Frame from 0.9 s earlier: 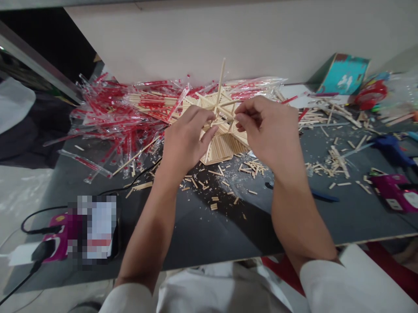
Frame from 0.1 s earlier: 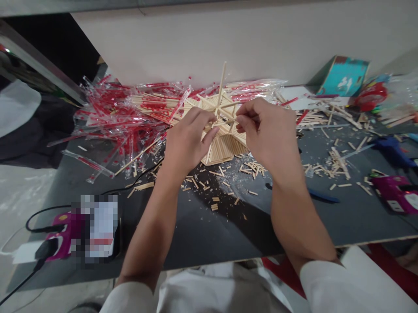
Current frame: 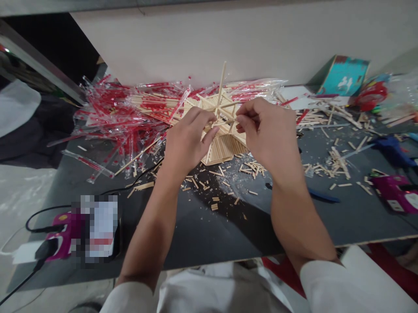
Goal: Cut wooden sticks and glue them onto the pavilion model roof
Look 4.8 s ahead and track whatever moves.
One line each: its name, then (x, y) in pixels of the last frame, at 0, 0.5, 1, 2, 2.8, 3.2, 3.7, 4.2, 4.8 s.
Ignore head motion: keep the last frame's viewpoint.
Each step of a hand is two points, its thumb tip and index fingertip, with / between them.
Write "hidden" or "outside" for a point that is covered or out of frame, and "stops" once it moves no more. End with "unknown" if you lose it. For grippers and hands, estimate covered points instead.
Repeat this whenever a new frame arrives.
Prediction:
left hand: (218, 128)/(215, 122) (218, 127)/(216, 123) (218, 129)/(215, 123) (217, 128)/(215, 123) (219, 129)/(215, 123) (220, 129)/(214, 122) (231, 153)/(228, 115) (229, 158)/(230, 120) (225, 163)/(227, 154)
right hand: (242, 119)/(235, 120) (242, 118)/(237, 120) (238, 124)/(237, 113) (242, 118)/(236, 114) (239, 117)/(231, 122) (238, 118)/(230, 114) (244, 131)/(235, 120) (241, 129)/(236, 126) (243, 127)/(236, 119)

